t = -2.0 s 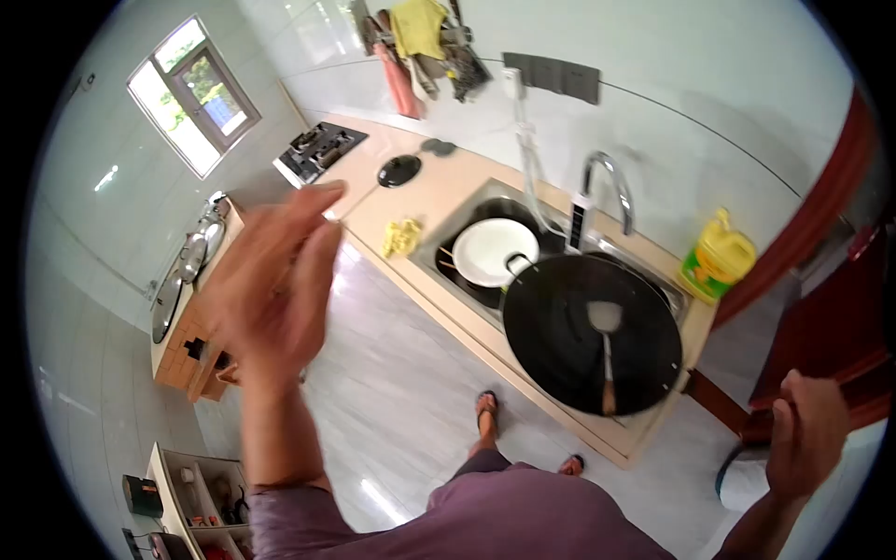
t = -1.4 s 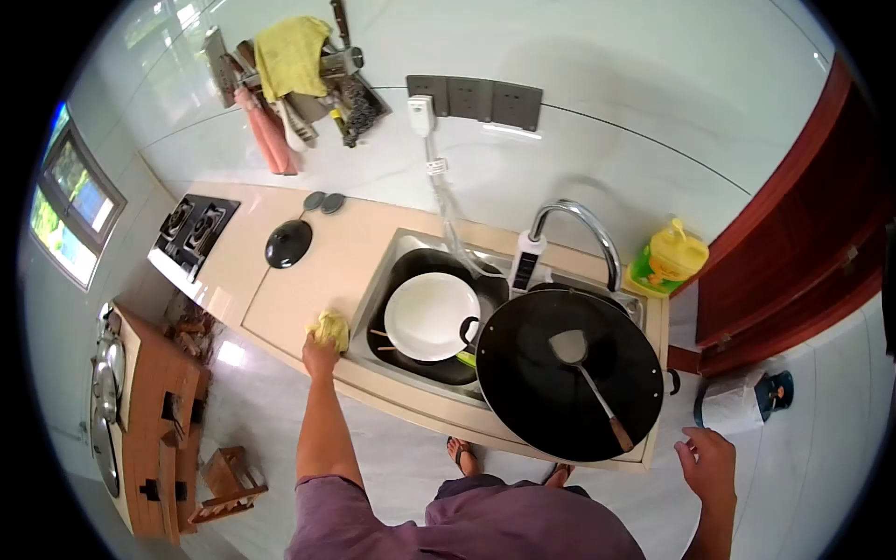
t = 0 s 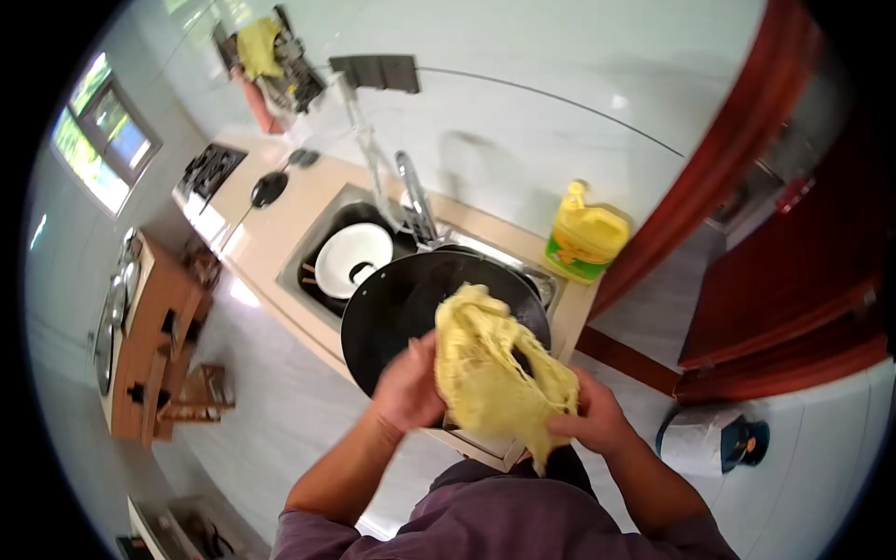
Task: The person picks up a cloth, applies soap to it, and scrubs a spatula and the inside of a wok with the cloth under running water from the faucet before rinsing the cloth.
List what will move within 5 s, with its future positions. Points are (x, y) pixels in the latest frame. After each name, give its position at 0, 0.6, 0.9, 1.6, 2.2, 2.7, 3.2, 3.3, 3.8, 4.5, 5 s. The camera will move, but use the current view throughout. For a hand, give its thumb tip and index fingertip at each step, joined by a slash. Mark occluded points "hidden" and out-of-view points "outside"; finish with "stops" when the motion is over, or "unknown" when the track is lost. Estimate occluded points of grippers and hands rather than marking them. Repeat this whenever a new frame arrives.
yellow dishcloth: (497, 371) (540, 348) (544, 350) (527, 331) (508, 318) (548, 313) (588, 256) stops
left hand: (433, 340)/(474, 323) (534, 364)/(534, 351) (530, 362)/(514, 345) (507, 335)/(494, 305) (436, 334)/(425, 315) (483, 294)/(474, 286) (582, 186)/(554, 181) (588, 183)/(560, 190) (585, 188)/(573, 203) (586, 188)/(569, 203) (580, 198)/(564, 205)
right hand: (545, 419)/(538, 380) (582, 370)/(577, 355) (584, 344)/(577, 342) (568, 315)/(567, 314) (583, 299)/(585, 287) (571, 267)/(535, 279) (615, 231)/(590, 221) (616, 231)/(589, 221) (612, 225)/(589, 212) stops

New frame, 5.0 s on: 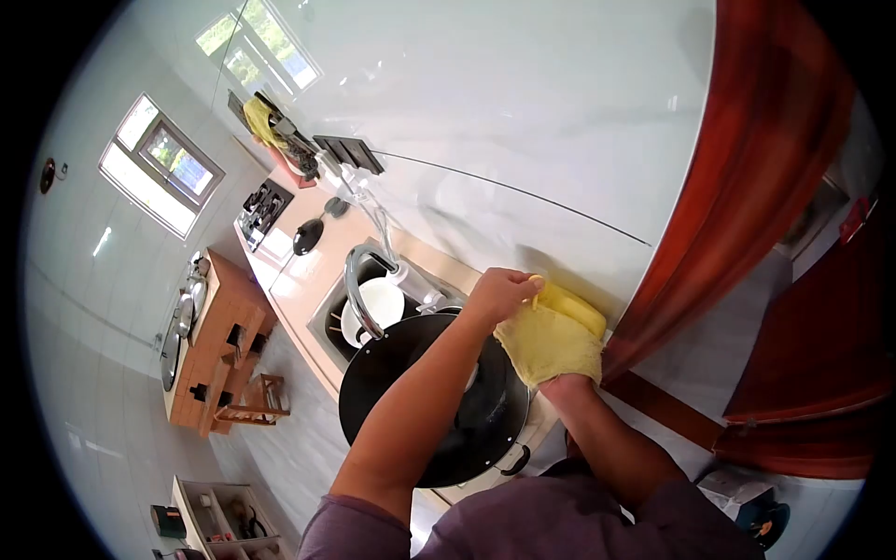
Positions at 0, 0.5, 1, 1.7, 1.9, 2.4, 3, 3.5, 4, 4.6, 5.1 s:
yellow dishcloth: (549, 346) (610, 392) (607, 409) (576, 421) (567, 413) (414, 346) (399, 359) (408, 352) (406, 355) (427, 368) (418, 411)
metal spatula with wooden handle: (453, 402) (453, 402) (453, 402) (453, 402) (453, 402) (453, 402) (453, 402) (453, 402) (430, 417) (421, 404) (438, 385)
left hand: (541, 285)/(532, 286) (507, 318)/(526, 334) (483, 347)/(476, 339) (445, 349)/(430, 322) (428, 347)/(422, 340) (374, 374)/(388, 372) (321, 488)/(329, 481) (380, 468)/(369, 454) (394, 461)/(390, 451) (389, 455)/(398, 448) (429, 439)/(421, 433)
right hand: (576, 313)/(546, 297) (635, 372)/(608, 358) (632, 387)/(602, 378) (599, 394)/(566, 389) (581, 391)/(558, 380) (419, 314)/(400, 322) (392, 318)/(381, 339) (392, 327)/(389, 338) (385, 335)/(385, 347) (418, 352)/(415, 358) (407, 415)/(406, 414)

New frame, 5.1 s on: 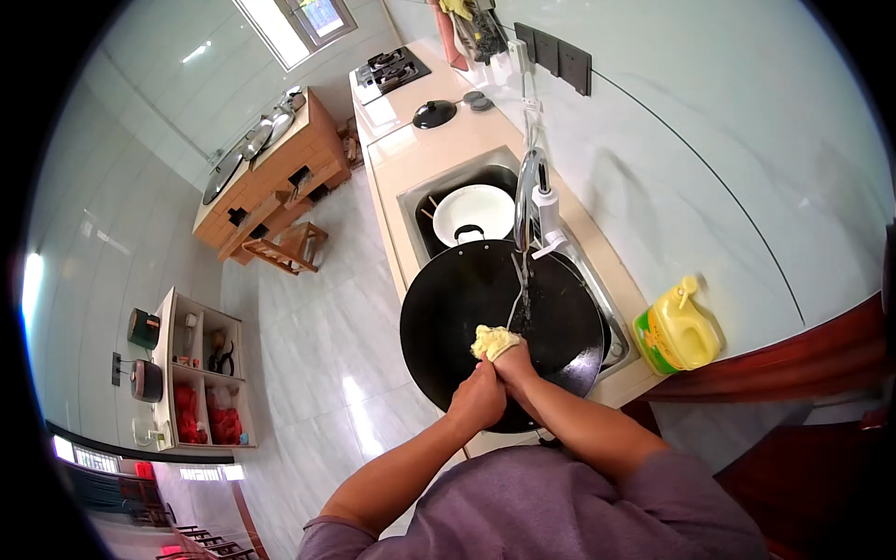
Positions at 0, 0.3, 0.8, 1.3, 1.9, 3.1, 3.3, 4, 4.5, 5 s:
yellow dishcloth: (494, 342) (490, 317) (483, 336) (497, 309) (474, 348) (489, 315) (479, 328) (472, 341) (480, 302) (485, 310)
metal spatula with wooden handle: (510, 322) (499, 316) (496, 313) (499, 328) (491, 321) (497, 330) (498, 323) (500, 316) (486, 332) (492, 337)
left hand: (496, 376)/(487, 366) (489, 388)/(480, 364) (476, 371)/(484, 370) (487, 393)/(479, 381) (476, 373)/(476, 369) (482, 384)/(480, 369) (481, 383)/(474, 358) (482, 375)/(476, 364) (458, 380)/(479, 383) (475, 380)/(490, 388)
right hand: (481, 339)/(480, 338) (486, 304)/(483, 317) (478, 324)/(471, 331) (495, 289)/(487, 303) (471, 338)/(465, 345) (505, 297)/(486, 313) (499, 300)/(486, 318) (484, 318)/(478, 334) (496, 291)/(476, 303) (500, 295)/(485, 311)

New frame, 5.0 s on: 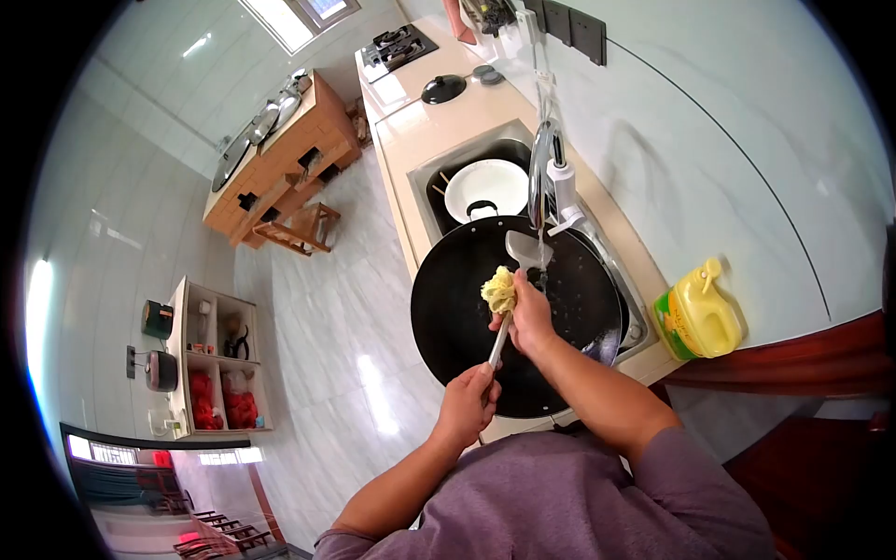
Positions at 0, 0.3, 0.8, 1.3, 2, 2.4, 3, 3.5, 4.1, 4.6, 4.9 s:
yellow dishcloth: (498, 290) (501, 300) (496, 330) (515, 317) (529, 274) (506, 284) (513, 269) (498, 277) (503, 278) (506, 281) (531, 302)
metal spatula with wooden handle: (507, 316) (510, 326) (526, 306) (474, 303) (487, 318) (497, 332) (472, 333) (489, 335) (487, 335) (481, 338) (477, 340)
left hand: (488, 364)/(503, 372) (494, 365)/(508, 371) (505, 365)/(496, 344) (460, 366)/(478, 362) (470, 388)/(478, 387) (468, 419)/(472, 408) (460, 412)/(464, 403) (468, 415)/(470, 404) (457, 418)/(462, 406) stops
right hand: (515, 274)/(498, 290) (518, 277)/(505, 293) (513, 304)/(505, 318) (521, 297)/(522, 308) (521, 304)/(525, 284) (495, 265)/(495, 256) (519, 268)/(508, 257) (493, 275)/(498, 252) (501, 279)/(508, 260) (518, 296)/(519, 286) (537, 282)/(531, 283)

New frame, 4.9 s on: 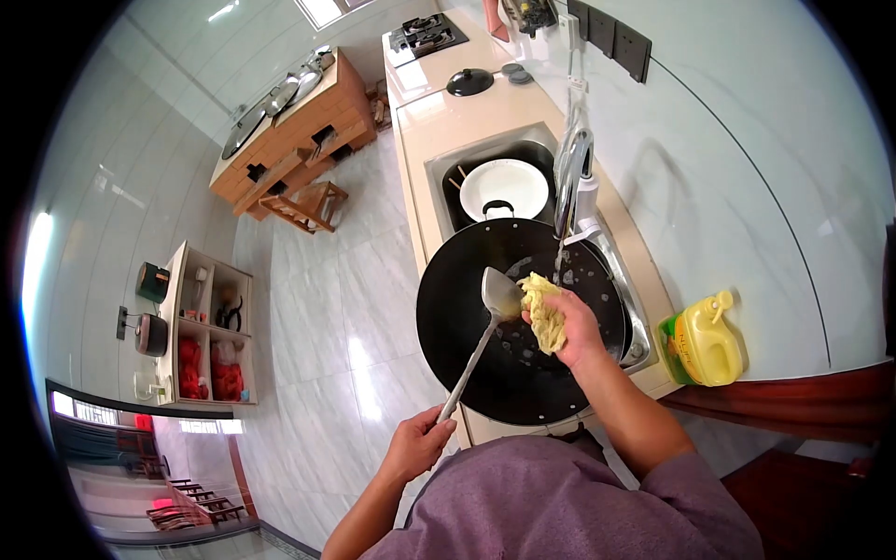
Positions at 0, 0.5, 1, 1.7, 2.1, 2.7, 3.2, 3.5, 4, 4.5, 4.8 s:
yellow dishcloth: (542, 311) (516, 293) (502, 272) (497, 291) (498, 275) (496, 326) (499, 317) (516, 318) (514, 307) (513, 324) (507, 318)
metal spatula with wooden handle: (483, 343) (485, 351) (484, 355) (485, 351) (490, 351) (468, 349) (482, 346) (490, 353) (486, 352) (490, 360) (486, 359)
left hand: (454, 421)/(456, 411) (451, 427)/(453, 415) (449, 427)/(453, 417) (447, 430)/(440, 408) (446, 432)/(441, 411) (436, 397)/(428, 385) (437, 409)/(431, 399) (445, 412)/(438, 403) stops
right hand: (551, 292)/(543, 292) (530, 285)/(537, 288) (505, 308)/(508, 298) (485, 311)/(496, 254) (492, 277)/(500, 266) (498, 346)/(487, 302) (514, 294)/(527, 294) (528, 273)/(527, 296) (531, 290)/(530, 297) (502, 311)/(518, 270) (497, 324)/(525, 273)

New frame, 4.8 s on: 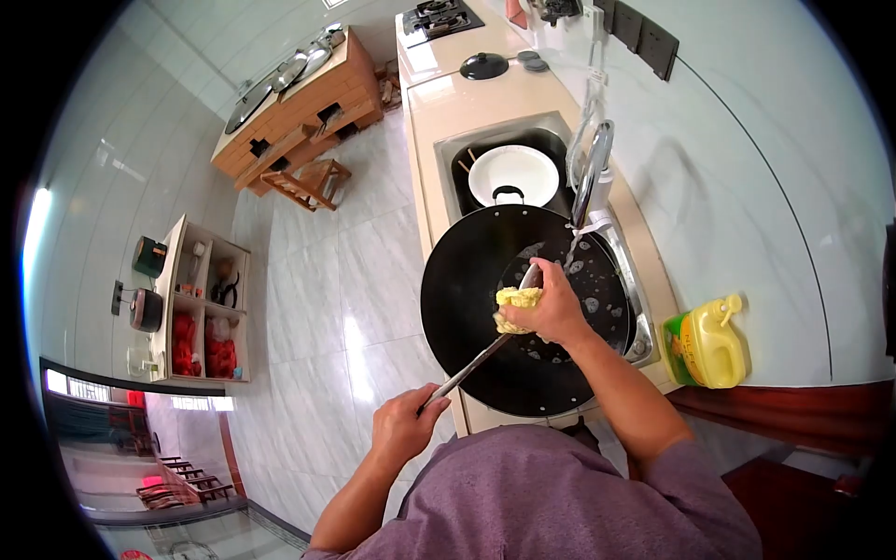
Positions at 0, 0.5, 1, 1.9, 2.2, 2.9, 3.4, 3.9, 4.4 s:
yellow dishcloth: (515, 307) (527, 286) (504, 299) (518, 303) (516, 298) (539, 284) (511, 275) (511, 298) (528, 280)
right hand: (505, 312)/(536, 261) (521, 268)/(527, 269) (507, 312)/(511, 278) (503, 296)/(538, 247) (509, 274)/(536, 260) (537, 255)/(547, 260) (519, 270)/(527, 260) (499, 302)/(525, 247) (514, 268)/(531, 261)

